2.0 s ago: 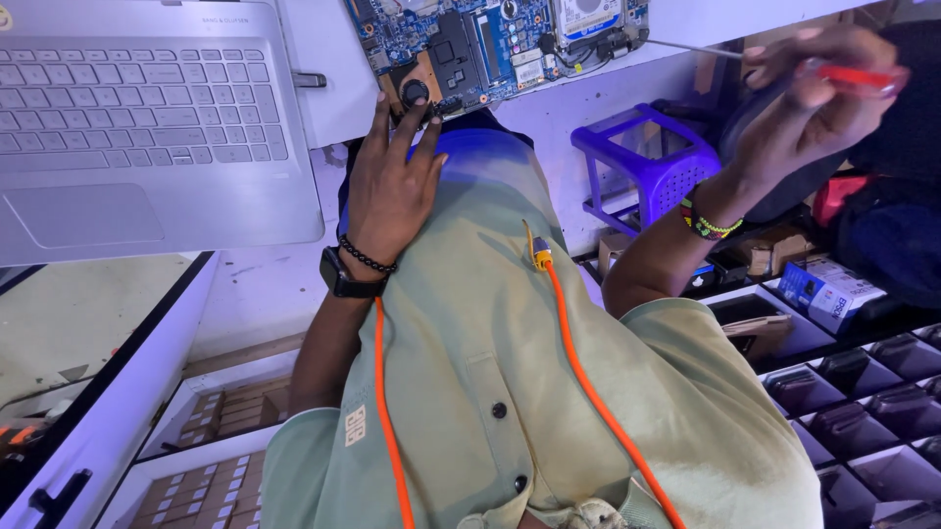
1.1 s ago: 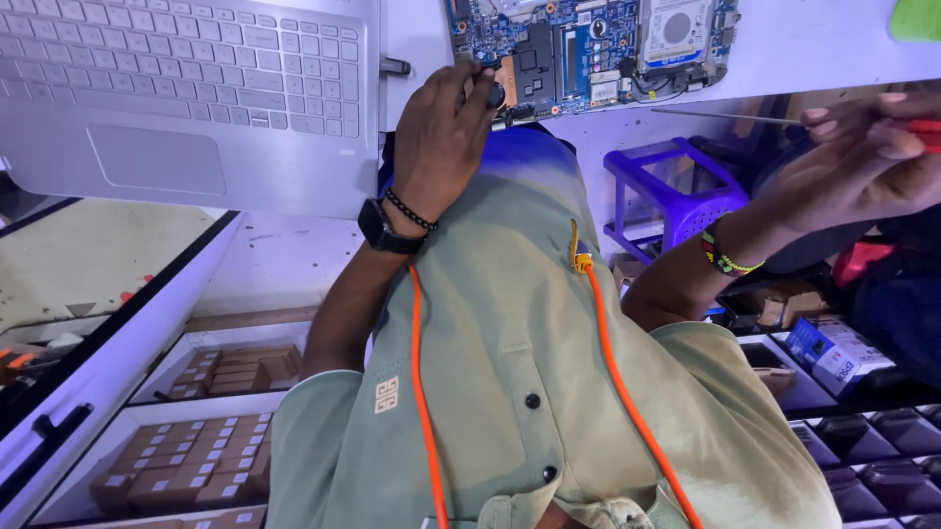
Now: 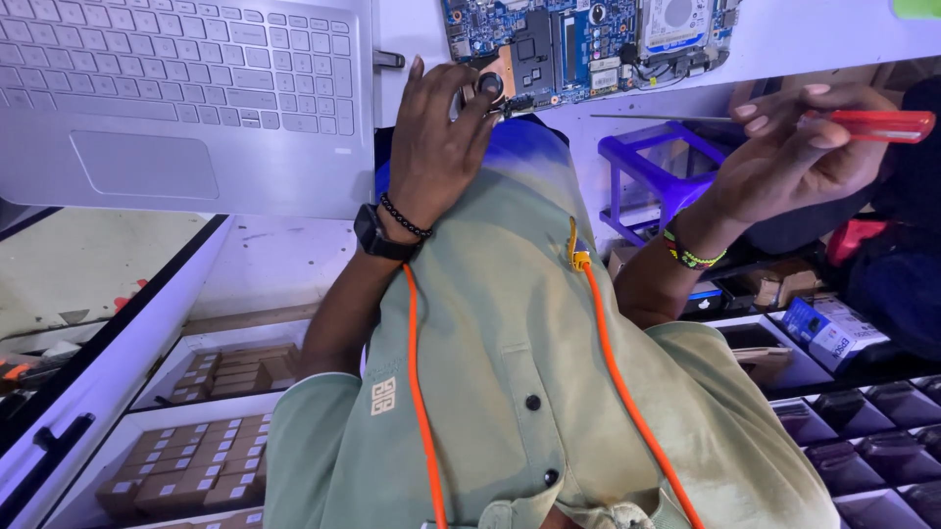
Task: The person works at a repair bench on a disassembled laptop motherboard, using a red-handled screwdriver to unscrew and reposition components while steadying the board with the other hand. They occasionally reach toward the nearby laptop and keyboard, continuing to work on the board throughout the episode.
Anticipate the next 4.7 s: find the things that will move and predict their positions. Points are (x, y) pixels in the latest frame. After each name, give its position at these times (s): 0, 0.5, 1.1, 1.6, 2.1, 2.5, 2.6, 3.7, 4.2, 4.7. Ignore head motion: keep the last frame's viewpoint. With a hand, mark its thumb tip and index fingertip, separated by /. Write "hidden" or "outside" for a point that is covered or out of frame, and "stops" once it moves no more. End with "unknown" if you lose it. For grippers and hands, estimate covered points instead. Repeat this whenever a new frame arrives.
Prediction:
red-handled screwdriver: (772, 122) (716, 82) (709, 90) (732, 79) (699, 32) (682, 17) (665, 24) (766, 65) (705, 132) (639, 202)
left hand: (493, 111)/(489, 96) (492, 130)/(496, 102) (521, 151)/(521, 128) (498, 117)/(489, 70) (491, 118)/(489, 70) (488, 115)/(489, 71) (488, 116)/(489, 72) (485, 108)/(494, 85) (514, 95)/(525, 90) (510, 118)/(527, 91)
right hand: (837, 142)/(816, 98) (761, 107)/(759, 74) (761, 120)/(759, 85) (765, 96)/(758, 74) (744, 45)/(733, 20) (723, 25)/(723, 8) (705, 6)/(691, 19) (798, 73)/(745, 29) (734, 130)/(694, 90) (655, 210)/(633, 163)

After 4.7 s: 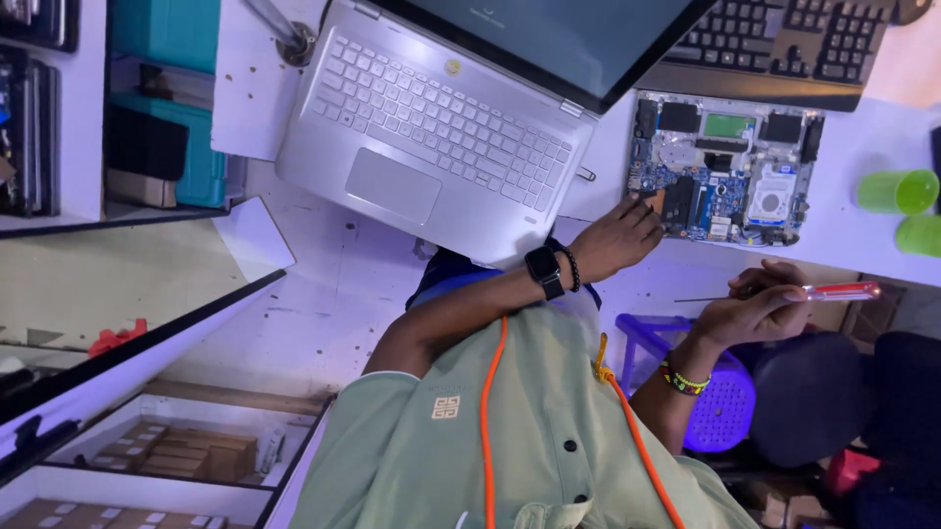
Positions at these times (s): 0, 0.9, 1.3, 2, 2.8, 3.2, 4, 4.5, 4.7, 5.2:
red-handled screwdriver: (779, 295) (879, 206) (842, 207) (874, 233) (835, 230) (840, 261) (874, 231) (924, 250) outside (939, 249)
left hand: (639, 244)/(660, 228) (650, 241)/(663, 214) (650, 234)/(660, 220) (660, 234)/(666, 220) (635, 232)/(656, 219) (640, 231)/(671, 219) (666, 227)/(687, 212) (654, 205)/(672, 192) (674, 208)/(696, 199) (762, 195)/(773, 166)
right hand: (802, 296)/(769, 273) (891, 192)/(851, 195) (850, 188)/(824, 182) (877, 212)/(861, 219) (830, 220)/(812, 232) (847, 244)/(831, 242) (880, 213)/(862, 211) outside/(927, 232) outside/(938, 234) outside/(907, 240)

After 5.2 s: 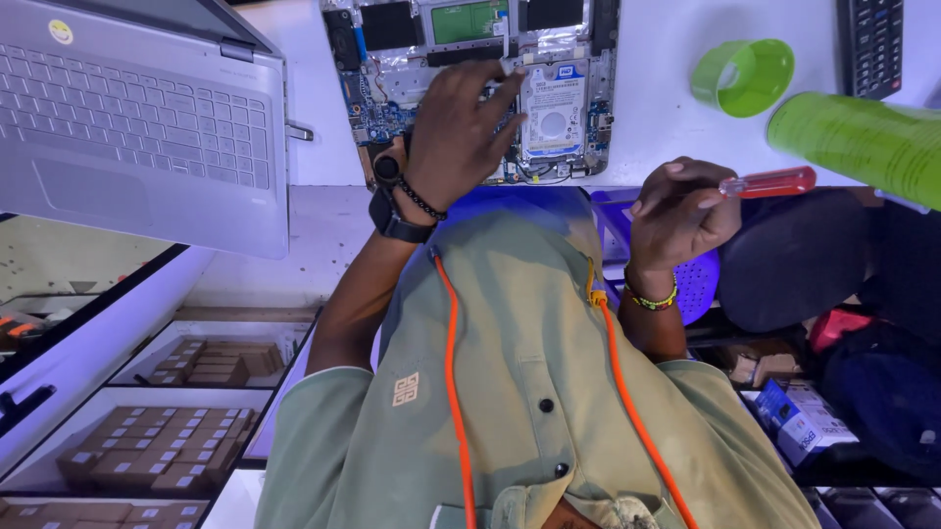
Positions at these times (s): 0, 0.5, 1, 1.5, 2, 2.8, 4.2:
red-handled screwdriver: (703, 193) (682, 199) (689, 190) (672, 163) (631, 141) (595, 116) (575, 105)
left hand: (523, 116)/(519, 76) (555, 138)/(547, 72) (557, 139)/(554, 73) (489, 121)/(498, 105) (457, 131)/(452, 103) (450, 127)/(454, 98) (385, 60)/(381, 43)
right hand: (715, 197)/(679, 175) (693, 202)/(655, 185) (708, 193)/(660, 165) (700, 157)/(658, 138) (646, 121)/(664, 68) (595, 89)/(634, 27) (585, 75)/(575, 56)

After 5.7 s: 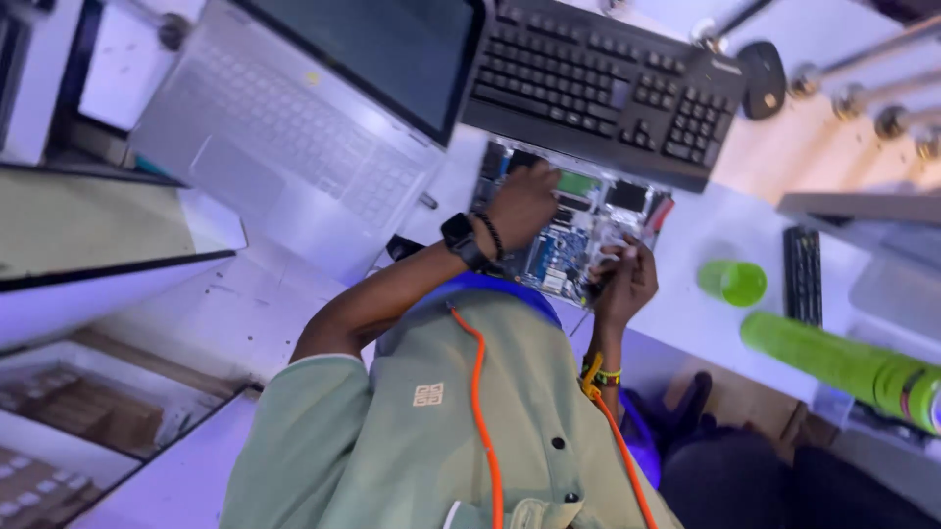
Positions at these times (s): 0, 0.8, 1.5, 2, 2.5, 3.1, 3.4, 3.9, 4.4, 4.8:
left hand: (554, 202)/(555, 207) (570, 224)/(568, 216) (587, 219)/(585, 215) (570, 221)/(576, 214) (525, 235)/(542, 226) (550, 234)/(550, 217) stops
right hand: (636, 249)/(628, 235) (628, 248)/(619, 236) (622, 248)/(612, 238) (626, 248)/(616, 236) (623, 244)/(611, 233) stops

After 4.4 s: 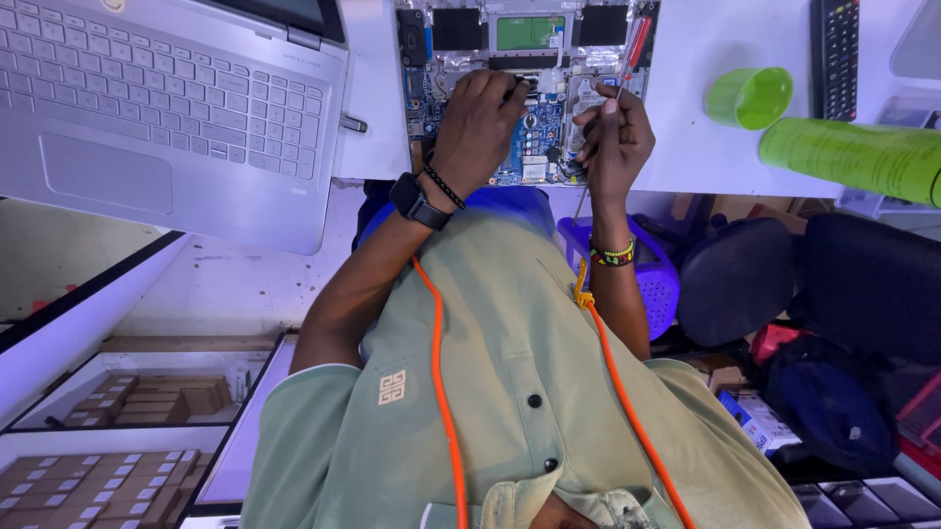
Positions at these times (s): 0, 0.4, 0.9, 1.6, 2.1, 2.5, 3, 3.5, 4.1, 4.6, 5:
red-handled screwdriver: (612, 109) (613, 107) (614, 109) (621, 114) (655, 137) (655, 153) (642, 130) (627, 128) (614, 127) (571, 113) (571, 124)
left hand: (520, 107)/(524, 83) (524, 107)/(527, 83) (525, 107)/(525, 82) (494, 131)/(512, 119) (444, 158)/(476, 108) (547, 165)/(538, 131) (550, 151)/(541, 133) (553, 137)/(537, 123) (508, 151)/(508, 134) (445, 176)/(438, 165) (442, 183)/(438, 165)
right hand: (614, 101)/(598, 89) (614, 102)/(598, 88) (616, 102)/(600, 88) (622, 103)/(608, 89) (656, 144)/(634, 133) (667, 132)/(632, 134) (648, 114)/(621, 110) (627, 112)/(605, 110) (613, 108)/(594, 93) (566, 127)/(560, 103) (553, 128)/(564, 122)

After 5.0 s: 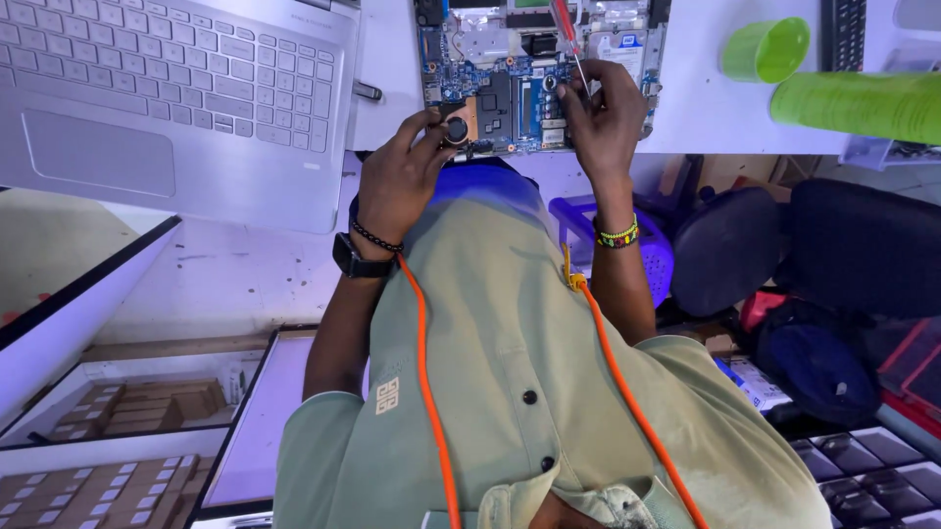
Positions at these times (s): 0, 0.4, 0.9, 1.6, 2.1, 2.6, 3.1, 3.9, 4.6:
red-handled screwdriver: (584, 79) (576, 77) (564, 83) (603, 85) (621, 84) (622, 81) (621, 79) (622, 78) (612, 58)
left hand: (451, 149)/(445, 130) (441, 151)/(447, 126) (437, 152)/(447, 130) (448, 153)/(445, 137) (467, 144)/(461, 138) (460, 141)/(462, 128) (458, 136)/(457, 125) (473, 137)/(452, 125) (470, 135)/(440, 117)
right hand: (564, 85)/(577, 78) (555, 75)/(566, 66) (547, 80)/(553, 70) (585, 74)/(593, 67) (606, 72)/(613, 71) (599, 70)/(608, 67) (599, 69)/(609, 67) (601, 70)/(609, 67) (588, 71)/(603, 59)

